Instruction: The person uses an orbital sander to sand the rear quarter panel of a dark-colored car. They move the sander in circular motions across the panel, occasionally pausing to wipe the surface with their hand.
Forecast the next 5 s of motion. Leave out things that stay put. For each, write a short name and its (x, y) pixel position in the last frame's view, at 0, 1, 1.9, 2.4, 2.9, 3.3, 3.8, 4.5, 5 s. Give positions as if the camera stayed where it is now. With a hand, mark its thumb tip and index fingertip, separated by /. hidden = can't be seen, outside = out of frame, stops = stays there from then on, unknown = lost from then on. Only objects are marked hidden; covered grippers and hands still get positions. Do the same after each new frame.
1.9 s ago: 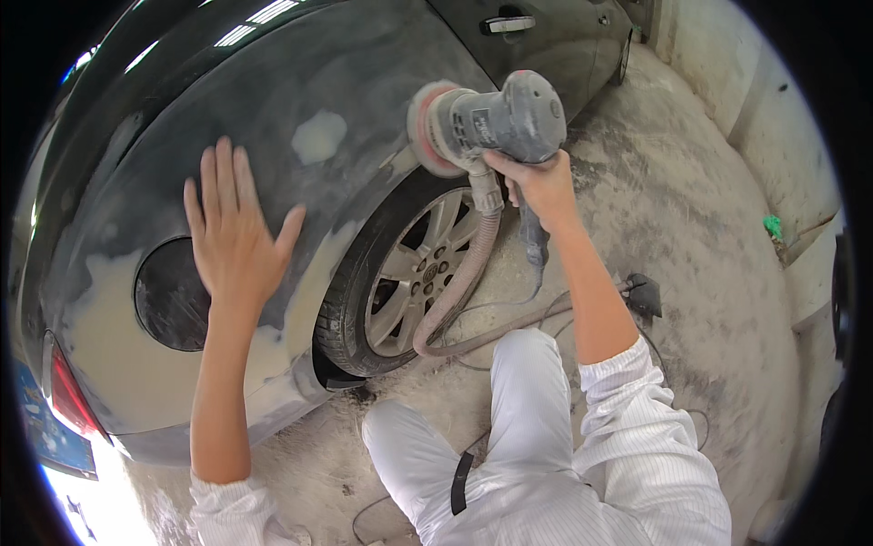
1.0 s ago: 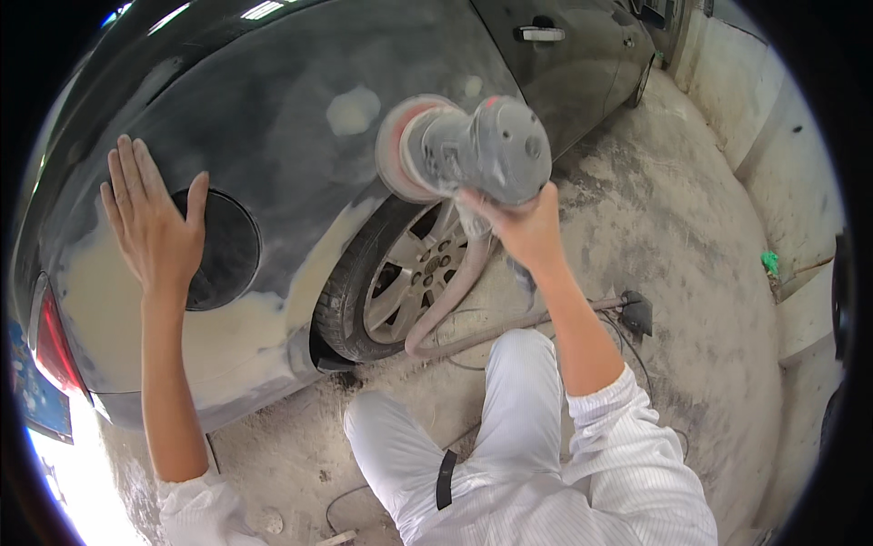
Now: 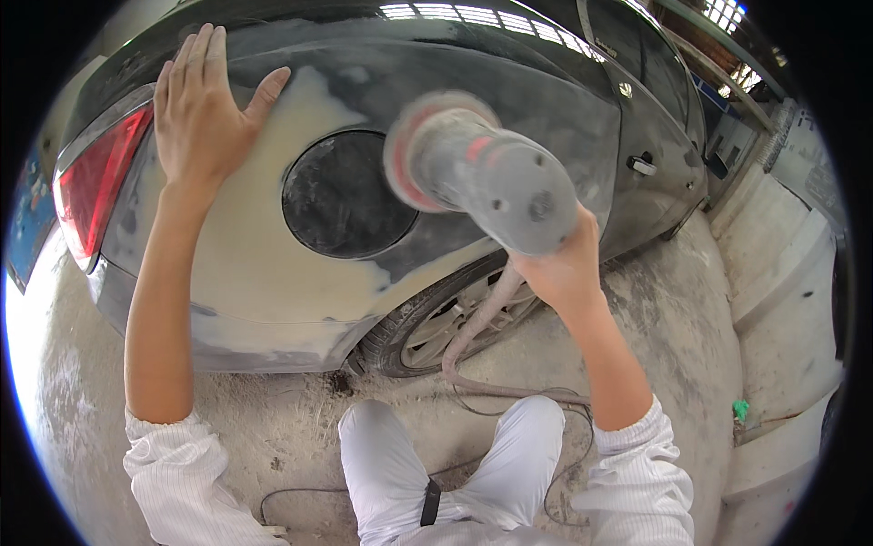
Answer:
gray orbital sander with red pad and hose: (483, 172) (433, 106) (307, 79) (375, 85) (304, 90) (224, 46) (390, 43) (421, 102) (432, 136)
left hand: (277, 77)/(216, 30) (268, 76)/(231, 32) (175, 87)/(161, 66) (157, 76)/(158, 63) (149, 79)/(156, 68) (151, 77)/(157, 68) (164, 80)/(156, 69) (190, 91)/(152, 63) (166, 102)/(141, 74)
right hand: (505, 231)/(524, 208) (457, 168)/(477, 135) (392, 143)/(412, 104) (408, 140)/(433, 111) (320, 130)/(338, 82) (265, 86)/(285, 35) (394, 84)/(418, 47) (428, 165)/(451, 124) (462, 195)/(483, 159)

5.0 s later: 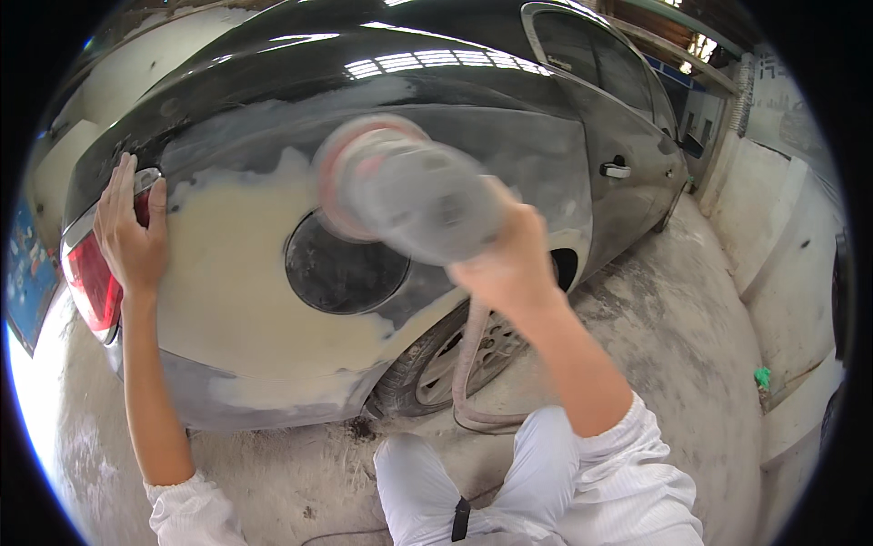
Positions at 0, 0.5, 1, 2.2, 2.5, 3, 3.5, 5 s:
gray orbital sander with red pad and hose: (409, 192) (279, 234) (514, 155) (255, 349) (215, 293) (197, 354) (351, 317) (356, 284)
left hand: (161, 182)/(132, 155) (168, 190)/(129, 162) (278, 212)/(218, 162) (277, 387)/(244, 342) (251, 334)/(218, 289) (198, 425)/(167, 336) (419, 376)/(329, 299) (422, 337)/(346, 271)
right hand: (445, 242)/(458, 205) (371, 285)/(371, 233) (510, 198)/(519, 182) (314, 354)/(313, 334) (275, 322)/(286, 284) (263, 395)/(260, 357) (374, 368)/(396, 336) (390, 346)/(411, 317)

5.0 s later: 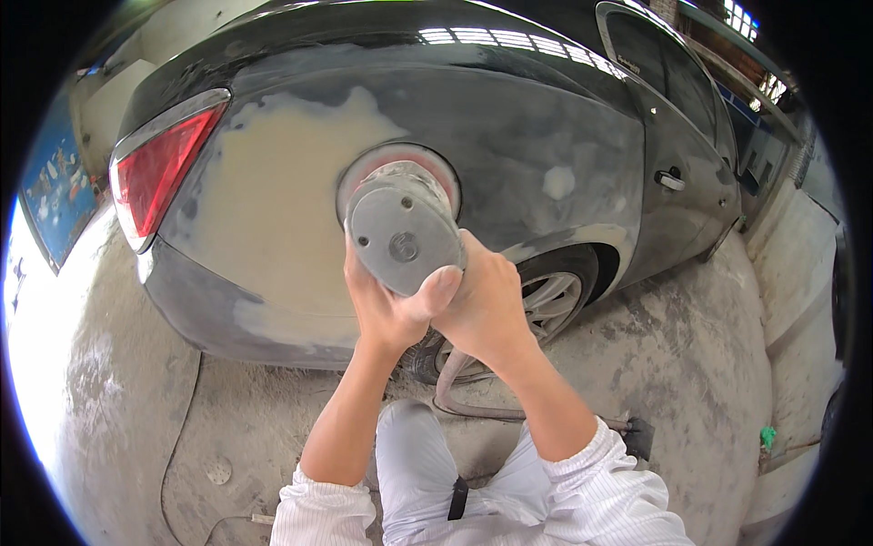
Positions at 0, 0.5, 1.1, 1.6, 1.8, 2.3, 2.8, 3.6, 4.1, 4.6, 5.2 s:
gray orbital sander with red pad and hose: (402, 221) (424, 281) (430, 254) (451, 243) (460, 243) (470, 245) (425, 276) (406, 256) (418, 217) (399, 227) (395, 253)
left hand: (457, 276)/(395, 207) (479, 339)/(398, 258) (489, 318)/(408, 237) (510, 303)/(429, 227) (535, 297)/(440, 215) (528, 302)/(443, 218) (471, 337)/(403, 251) (453, 312)/(391, 213) (471, 273)/(400, 180) (433, 274)/(371, 190) (421, 298)/(365, 217)
right hand: (423, 291)/(449, 267) (437, 331)/(462, 301) (448, 307)/(468, 276) (478, 289)/(490, 267) (485, 284)/(492, 257) (478, 299)/(487, 265) (433, 340)/(458, 317) (396, 328)/(423, 303) (413, 303)/(435, 278) (412, 308)/(430, 279) (412, 328)/(426, 297)

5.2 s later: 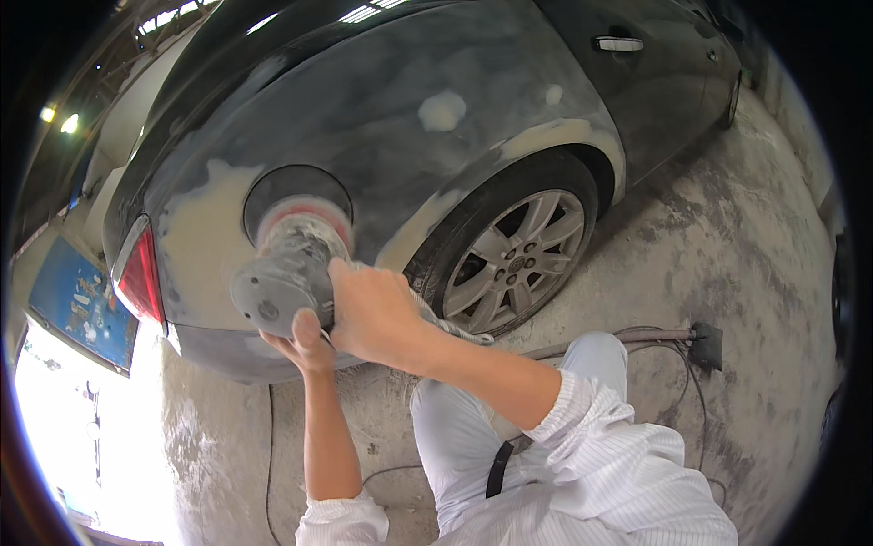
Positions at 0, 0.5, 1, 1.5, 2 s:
gray orbital sander with red pad and hose: (291, 270) (314, 288) (340, 162) (212, 321) (206, 184)
left hand: (301, 307)/(262, 253) (332, 330)/(284, 282) (401, 200)/(322, 144) (217, 376)/(212, 318) (240, 190)/(181, 176)
right hand: (343, 323)/(346, 291) (371, 335)/(372, 301) (379, 221)/(382, 194) (243, 353)/(241, 319) (263, 218)/(258, 208)

